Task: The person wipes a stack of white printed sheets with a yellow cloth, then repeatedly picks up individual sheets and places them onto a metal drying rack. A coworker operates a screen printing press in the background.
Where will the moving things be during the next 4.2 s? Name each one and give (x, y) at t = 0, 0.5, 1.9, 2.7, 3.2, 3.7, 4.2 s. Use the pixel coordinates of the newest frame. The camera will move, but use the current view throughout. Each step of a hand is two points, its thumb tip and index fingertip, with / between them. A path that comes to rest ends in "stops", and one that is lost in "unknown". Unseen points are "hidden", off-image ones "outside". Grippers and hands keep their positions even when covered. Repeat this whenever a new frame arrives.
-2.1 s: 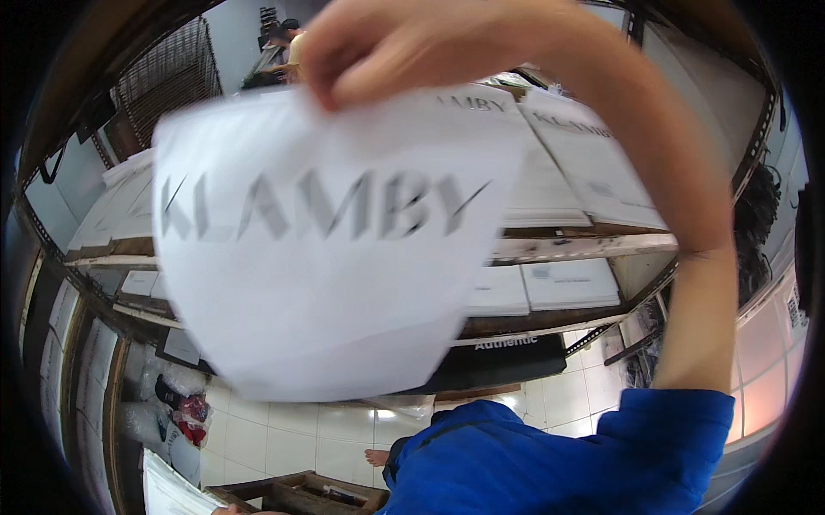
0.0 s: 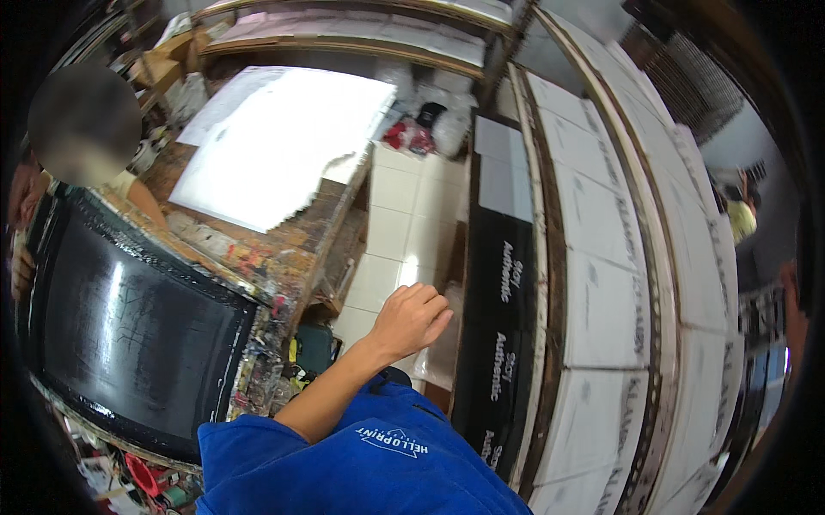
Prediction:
white KLAMBY printed sheet: hidden hidden (345, 154) (498, 395) (526, 506) (539, 503) (545, 501)
left hand: (446, 315)/(441, 310) (348, 245)/(344, 239) (408, 202)/(417, 178) (382, 243)/(389, 233) (334, 369)/(334, 364) (319, 379)/(319, 376) (328, 379)/(326, 375)

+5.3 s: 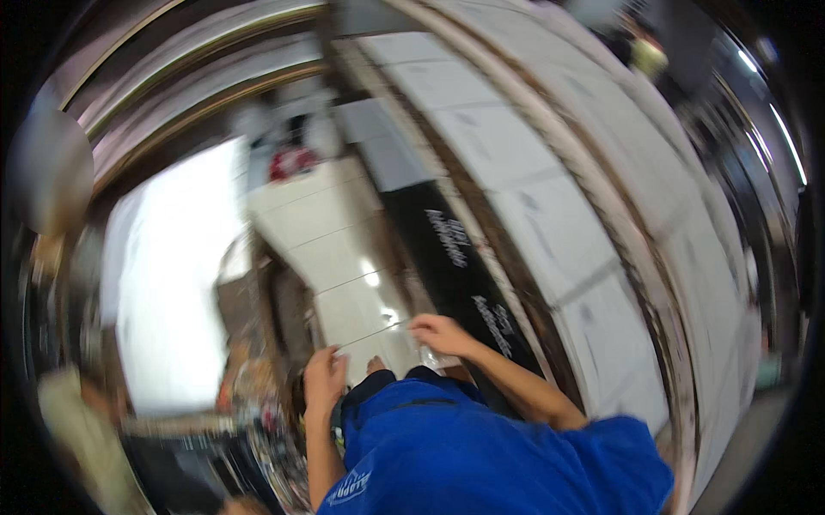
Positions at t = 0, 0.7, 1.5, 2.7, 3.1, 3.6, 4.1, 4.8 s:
white KLAMBY printed sheet: hidden hidden hidden (187, 327) (187, 330) (215, 289) (360, 247) (601, 330)
left hand: (343, 358)/(336, 350) (366, 343)/(357, 335) (359, 333)/(347, 328) (238, 276)/(222, 275) (217, 224)/(209, 232) (205, 225)/(203, 225) (426, 299)/(429, 291) (426, 326)/(423, 320)
right hand: (417, 333)/(412, 329) (480, 349)/(481, 351) (449, 285)/(445, 286) (465, 300)/(464, 300) (482, 306)/(478, 305) (449, 274)/(447, 275) (415, 241)/(409, 225) (673, 326)/(672, 323)

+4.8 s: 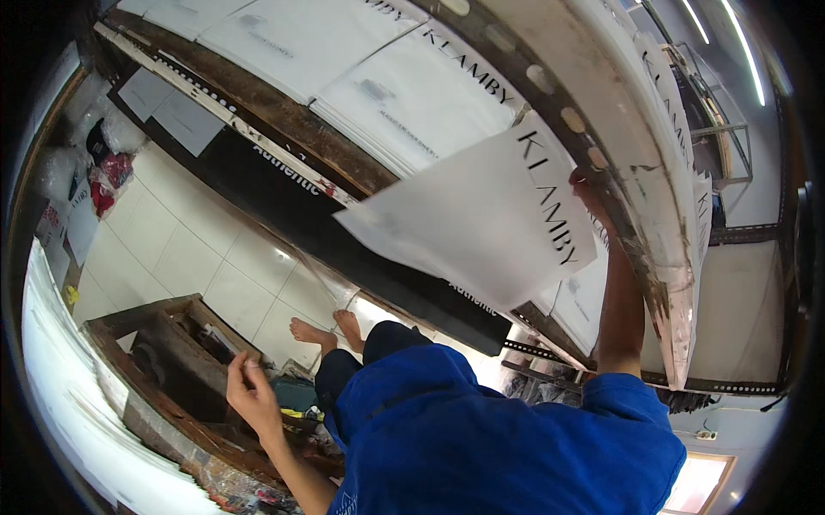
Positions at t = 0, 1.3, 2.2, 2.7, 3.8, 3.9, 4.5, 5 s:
white KLAMBY printed sheet: (477, 219) (515, 205) hidden hidden hidden hidden (522, 209) (522, 209)
white KLAMBY printed sheet: hidden hidden hidden hidden (167, 487) (149, 477) (76, 286) (399, 132)
left hand: (249, 361)/(244, 354) (311, 400)/(315, 400) (180, 405)/(172, 399) (138, 432)/(134, 428) (99, 445)/(99, 448) (85, 441)/(80, 438) (120, 317)/(102, 284) (146, 328)/(138, 317)
right hand: (576, 187)/(574, 184) (569, 131)/(572, 127) (257, 274)/(256, 273) (269, 238)/(271, 236) (264, 228)/(268, 226) (214, 240)/(213, 239) (96, 253)/(89, 255) (505, 75)/(500, 75)

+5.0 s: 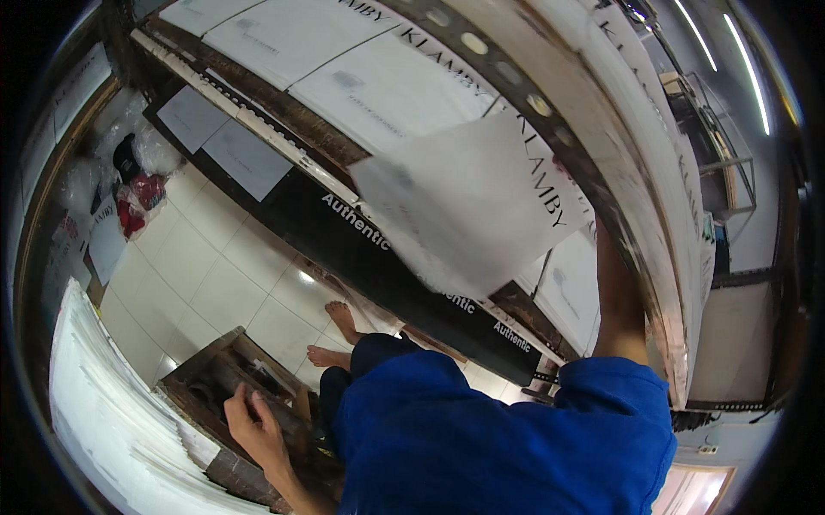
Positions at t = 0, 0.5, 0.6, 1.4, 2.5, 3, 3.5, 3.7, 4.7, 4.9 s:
white KLAMBY printed sheet: (470, 206) (501, 194) (503, 193) (489, 186) stops
left hand: (255, 396)/(242, 386) (317, 419)/(317, 421) (320, 424)/(324, 426) (302, 404)/(304, 404) (170, 483)/(162, 484) (178, 498)/(175, 502) outside outside (135, 503)/(137, 508) (108, 461)/(112, 469)
right hand: (568, 166)/(563, 165) (561, 138)/(559, 138) (561, 136)/(559, 136) (531, 120)/(532, 120) (315, 251)/(316, 250) (257, 262)/(255, 262) (249, 277)/(248, 273) (245, 279)/(244, 275) (270, 266)/(270, 266) (284, 259)/(280, 259)

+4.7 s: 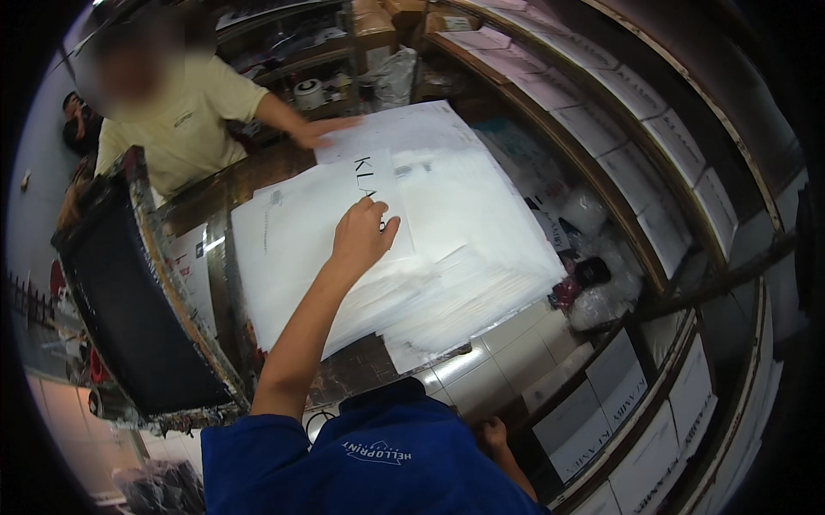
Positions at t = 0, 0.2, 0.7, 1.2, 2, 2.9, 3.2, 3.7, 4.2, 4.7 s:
white KLAMBY printed sheet: (322, 225) (332, 231) (351, 189) (580, 305) outside outside outside stops
left hand: (393, 221)/(384, 212) (425, 201)/(414, 196) (392, 191)/(396, 182) (543, 351)/(558, 341) (524, 408)/(538, 402) (492, 410)/(498, 403) (500, 405)/(506, 390) (517, 334)/(514, 317) (494, 290)/(487, 275) (468, 286)/(455, 273)
right hand: (485, 424)/(483, 421) (483, 434)/(484, 430) (503, 410)/(501, 408) (570, 355)/(577, 345) outside outside (632, 474)/(632, 469) (556, 369)/(550, 377) (540, 383)/(538, 382) (539, 349)/(538, 345)

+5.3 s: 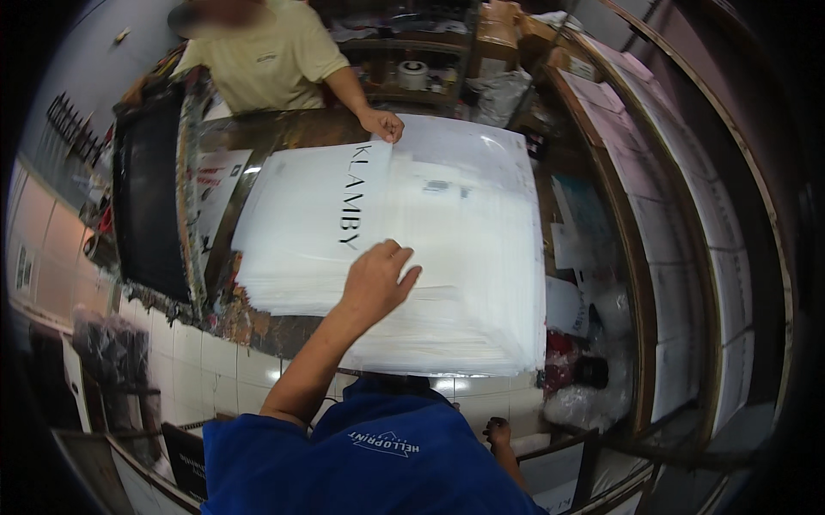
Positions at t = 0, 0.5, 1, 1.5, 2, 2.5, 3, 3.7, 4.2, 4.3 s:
white KLAMBY printed sheet: (316, 212) (384, 214) (394, 212) (600, 332) outside outside outside outside hidden hidden
left hand: (415, 270)/(409, 255) (479, 232)/(471, 225) (480, 233)/(479, 227) (561, 390)/(575, 388) (538, 414)/(550, 413) (514, 428)/(521, 424) (523, 423)/(532, 419) (542, 410)/(553, 402) (553, 353)/(554, 336) (541, 334)/(538, 319)
right hand: (490, 422)/(491, 419) (480, 437)/(484, 434) (515, 422)/(511, 420) (588, 384)/(584, 377) outside outside outside outside (578, 399)/(573, 405) (549, 409)/(547, 410)

